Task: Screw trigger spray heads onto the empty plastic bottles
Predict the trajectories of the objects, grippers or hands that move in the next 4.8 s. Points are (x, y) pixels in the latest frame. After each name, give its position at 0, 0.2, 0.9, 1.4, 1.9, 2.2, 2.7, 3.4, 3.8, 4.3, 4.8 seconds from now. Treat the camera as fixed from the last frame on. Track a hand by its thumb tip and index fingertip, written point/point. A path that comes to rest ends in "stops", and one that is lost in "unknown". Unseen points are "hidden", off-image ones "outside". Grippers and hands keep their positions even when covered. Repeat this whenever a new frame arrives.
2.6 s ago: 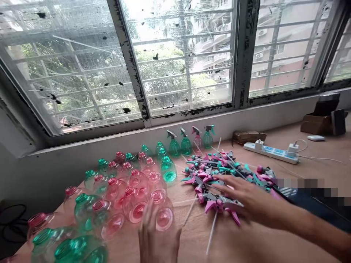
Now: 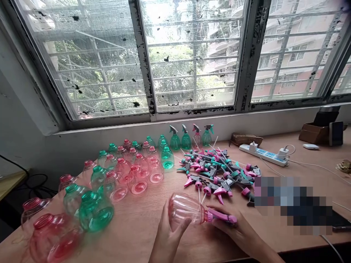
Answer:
clear pink plastic bottle: (186, 210) (190, 210) (189, 209) (190, 209) (189, 209) (188, 208) (192, 209) (194, 208) (193, 208) (193, 208) (194, 204)
pink and grey trigger spray head: (220, 216) (225, 220) (228, 235) (230, 239) (233, 232) (229, 229) (233, 226) (237, 228) (235, 230) (235, 229) (233, 221)
left hand: (187, 215)/(173, 195) (189, 217)/(178, 196) (186, 214)/(178, 196) (185, 214)/(179, 200) (185, 215)/(178, 200) (184, 214)/(175, 195) (188, 221)/(177, 199) (182, 215)/(179, 202) (183, 218)/(179, 205) (185, 218)/(178, 200) (185, 220)/(179, 200)
right hand: (212, 221)/(204, 206) (211, 229)/(208, 214) (218, 227)/(210, 214) (220, 255)/(211, 222) (217, 229)/(213, 215) (213, 232)/(210, 212) (214, 227)/(212, 215) (216, 223)/(214, 211) (214, 221)/(213, 212) (216, 222)/(214, 211) (218, 223)/(215, 210)

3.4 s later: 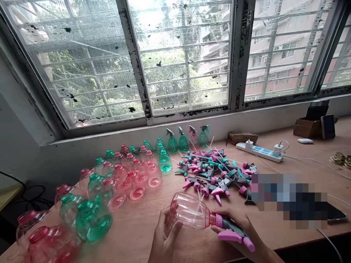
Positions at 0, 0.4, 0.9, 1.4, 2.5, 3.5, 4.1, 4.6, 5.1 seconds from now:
clear pink plastic bottle: (191, 211) (190, 211) (190, 211) (191, 207) (198, 217) (196, 219) stops
pink and grey trigger spray head: (234, 229) (232, 230) (231, 229) (230, 222) (233, 205) (232, 208) stops
left hand: (179, 219)/(177, 206) (180, 222)/(177, 208) (182, 222)/(176, 203) (183, 223)/(177, 204) (190, 238)/(178, 201) (188, 236)/(175, 202) (192, 243)/(174, 201) (196, 247)/(175, 200) (192, 243)/(174, 200)
right hand: (213, 225)/(211, 212) (211, 222)/(210, 214) (213, 223)/(211, 213) (216, 225)/(212, 211) (220, 206)/(222, 215) (217, 209)/(221, 222) (218, 207)/(218, 212) (218, 210)/(218, 217) (218, 210)/(218, 217)

